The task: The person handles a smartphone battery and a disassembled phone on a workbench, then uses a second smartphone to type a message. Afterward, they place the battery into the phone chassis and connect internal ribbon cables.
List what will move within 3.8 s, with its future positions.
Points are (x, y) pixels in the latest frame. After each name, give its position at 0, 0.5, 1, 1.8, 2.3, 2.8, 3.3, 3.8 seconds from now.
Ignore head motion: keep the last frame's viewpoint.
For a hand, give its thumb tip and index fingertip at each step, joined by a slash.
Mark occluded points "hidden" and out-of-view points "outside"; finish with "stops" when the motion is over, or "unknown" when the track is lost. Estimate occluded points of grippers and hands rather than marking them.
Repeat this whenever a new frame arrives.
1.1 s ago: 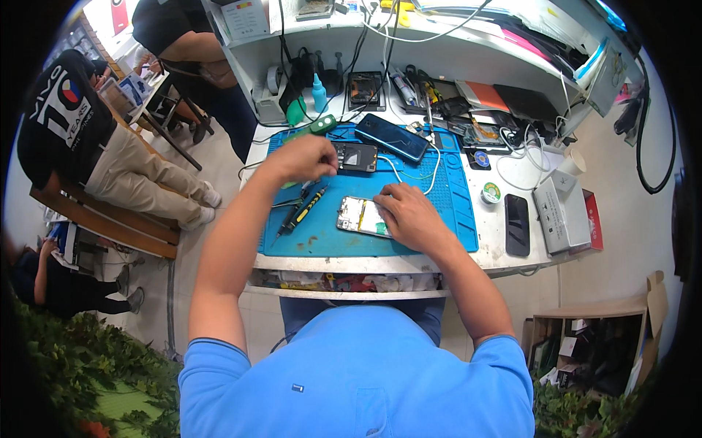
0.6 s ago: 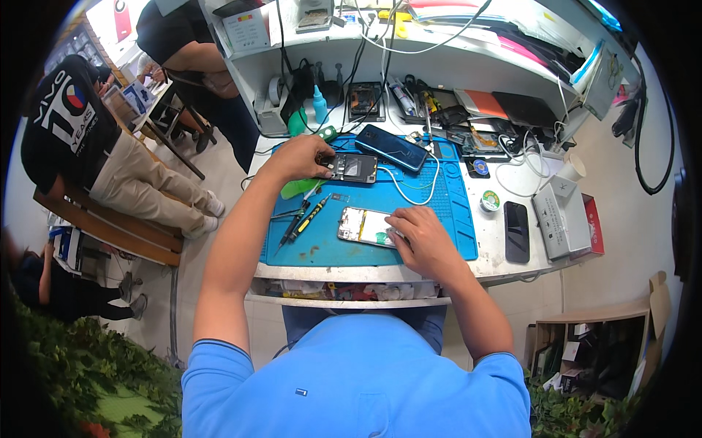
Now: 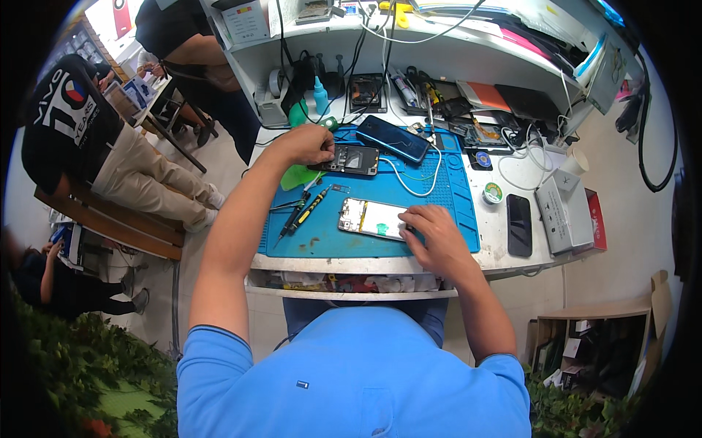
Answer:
black motherboard cover plate: (351, 159) (351, 159) (337, 155) (335, 144) (360, 167) (361, 215) (344, 179) (324, 173)
left hand: (328, 158)/(327, 153) (323, 150)/(324, 146) (326, 168)/(333, 141) (330, 140)/(333, 127) (342, 158)/(344, 149) (350, 203)/(351, 194) (334, 175)/(335, 166) (309, 163)/(310, 154)
right hand: (406, 233)/(404, 219) (362, 175)/(363, 165) (352, 167)/(349, 147) (349, 140)/(343, 134) (364, 182)/(366, 164) (384, 226)/(386, 211) (363, 253)/(363, 236) (363, 240)/(358, 214)

